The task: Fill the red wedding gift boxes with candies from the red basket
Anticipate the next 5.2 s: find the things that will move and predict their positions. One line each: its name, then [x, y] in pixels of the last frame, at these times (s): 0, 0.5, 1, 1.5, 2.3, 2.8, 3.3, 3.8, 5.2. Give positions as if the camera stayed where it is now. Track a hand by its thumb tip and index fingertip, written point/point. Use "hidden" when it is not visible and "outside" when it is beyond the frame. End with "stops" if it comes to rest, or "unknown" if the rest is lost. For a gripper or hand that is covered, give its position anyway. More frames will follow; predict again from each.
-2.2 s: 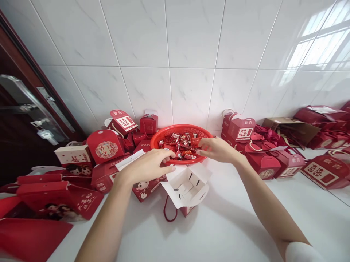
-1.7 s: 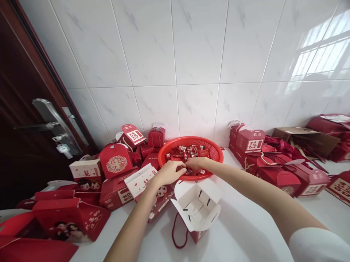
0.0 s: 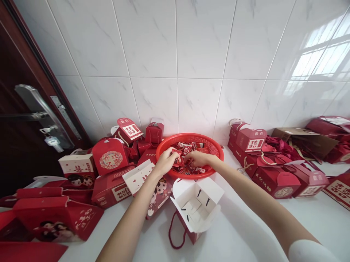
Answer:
handful of red wrapped candies and snack packet: [177, 156] [178, 156] [180, 158] [176, 155] [180, 157] [181, 157] [182, 157] [182, 158] [185, 163]
left hand: [178, 154]/[177, 157] [180, 156]/[179, 159] [180, 156]/[179, 159] [178, 147]/[178, 152] [181, 148]/[178, 154] [182, 148]/[179, 154] [182, 149]/[180, 154] [183, 149]/[180, 153] [186, 152]/[183, 153]
right hand: [194, 165]/[185, 164] [199, 163]/[189, 161] [194, 166]/[188, 166] [192, 145]/[190, 143] [200, 163]/[193, 164] [201, 169]/[191, 171] [198, 176]/[185, 173] [195, 165]/[191, 159] [191, 162]/[196, 159]

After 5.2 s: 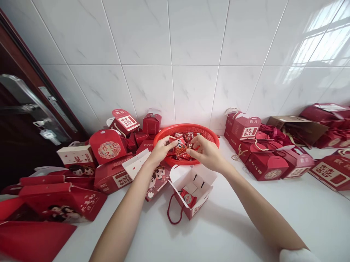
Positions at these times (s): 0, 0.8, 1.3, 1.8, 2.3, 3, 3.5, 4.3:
red gift box with rope handles: [191, 192] [191, 192] [191, 192] [191, 192] [192, 199] [196, 202] [196, 198] [199, 193]
handful of red wrapped candies and snack packet: [179, 149] [186, 152] [192, 174] [195, 198] [195, 198] hidden hidden hidden
left hand: [181, 140]/[179, 142] [192, 144]/[192, 148] [189, 144]/[186, 142] [177, 179]/[174, 176] [178, 202]/[186, 182] [190, 197]/[190, 193] [195, 198]/[190, 188] [193, 187]/[198, 171]
right hand: [186, 150]/[191, 146] [190, 160]/[195, 163] [191, 178]/[188, 170] [206, 181]/[215, 169] [205, 210]/[211, 192] [198, 204]/[204, 184] unknown

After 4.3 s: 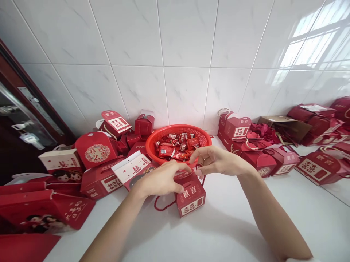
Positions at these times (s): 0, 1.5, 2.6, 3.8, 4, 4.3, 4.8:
red gift box with rope handles: [189, 194] [255, 136] [248, 135] stops
red and cream gift box with cartoon couple: [137, 172] [137, 172] [137, 172] [169, 190] stops
left hand: [185, 188]/[190, 172] [184, 155]/[183, 153] [175, 151]/[175, 147] [176, 166]/[172, 166] [178, 169]/[173, 169] [169, 147]/[174, 156] [175, 155]/[173, 157]
right hand: [195, 175]/[192, 167] [258, 114]/[256, 112] [241, 115]/[243, 109] [177, 161]/[189, 166] [184, 148]/[188, 156] [186, 149]/[184, 141] [189, 164]/[180, 152]

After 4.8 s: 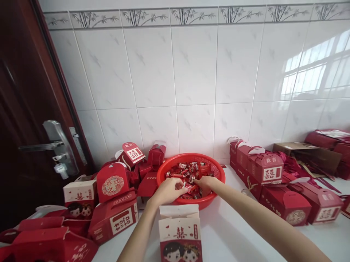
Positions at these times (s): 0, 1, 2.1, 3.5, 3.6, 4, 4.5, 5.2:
left hand: [187, 188]/[184, 190] [185, 202]/[191, 188] [189, 202]/[190, 199] [188, 165]/[190, 167] [190, 164]/[191, 166] [181, 168]/[178, 159] [180, 167]/[179, 158] [195, 173]/[194, 170]
right hand: [202, 200]/[192, 184] [205, 202]/[192, 186] [203, 192]/[195, 186] [195, 169]/[194, 165] [194, 175]/[191, 171] [202, 189]/[196, 185] [193, 177]/[197, 175] [195, 164]/[198, 164]

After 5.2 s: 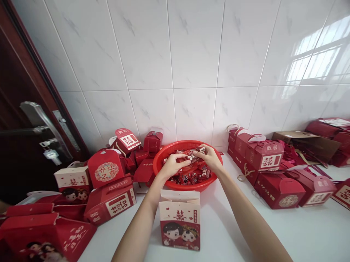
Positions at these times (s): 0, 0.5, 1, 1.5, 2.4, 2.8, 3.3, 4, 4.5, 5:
handful of wrapped candies and flat red packet: [183, 159] [182, 153] [185, 154] [174, 150] [174, 156] stops
left hand: [192, 161]/[191, 158] [186, 155]/[186, 152] [187, 153]/[188, 151] [177, 148]/[175, 149] [178, 151]/[176, 152] stops
right hand: [193, 151]/[196, 151] [192, 153]/[195, 150] [192, 157]/[193, 150] [199, 158]/[198, 157] [193, 168]/[190, 162] [194, 170]/[194, 166] [201, 169]/[192, 165] [192, 158]/[195, 160] [196, 155]/[195, 154] [190, 164]/[185, 158]

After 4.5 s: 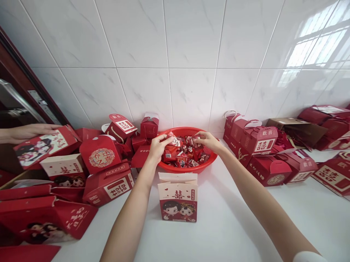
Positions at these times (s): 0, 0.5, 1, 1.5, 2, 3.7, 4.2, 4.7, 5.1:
red and cream gift box with cartoon couple: [178, 199] [178, 199] [178, 199] [178, 199] [178, 199] hidden [188, 202] [188, 202] [187, 188]
handful of wrapped candies and flat red packet: [172, 141] [172, 141] [172, 141] [174, 140] [186, 141] [188, 170] [186, 179] hidden hidden
left hand: [177, 137]/[173, 139] [176, 137]/[172, 138] [175, 136]/[172, 138] [177, 136]/[173, 138] [190, 142]/[190, 128] unknown
right hand: [193, 141]/[192, 140] [187, 149]/[181, 144] [189, 144]/[187, 144] [191, 147]/[196, 151] [191, 145]/[193, 141] [188, 168]/[193, 164] [193, 180]/[188, 180] [188, 185]/[180, 189] [198, 180]/[188, 153]

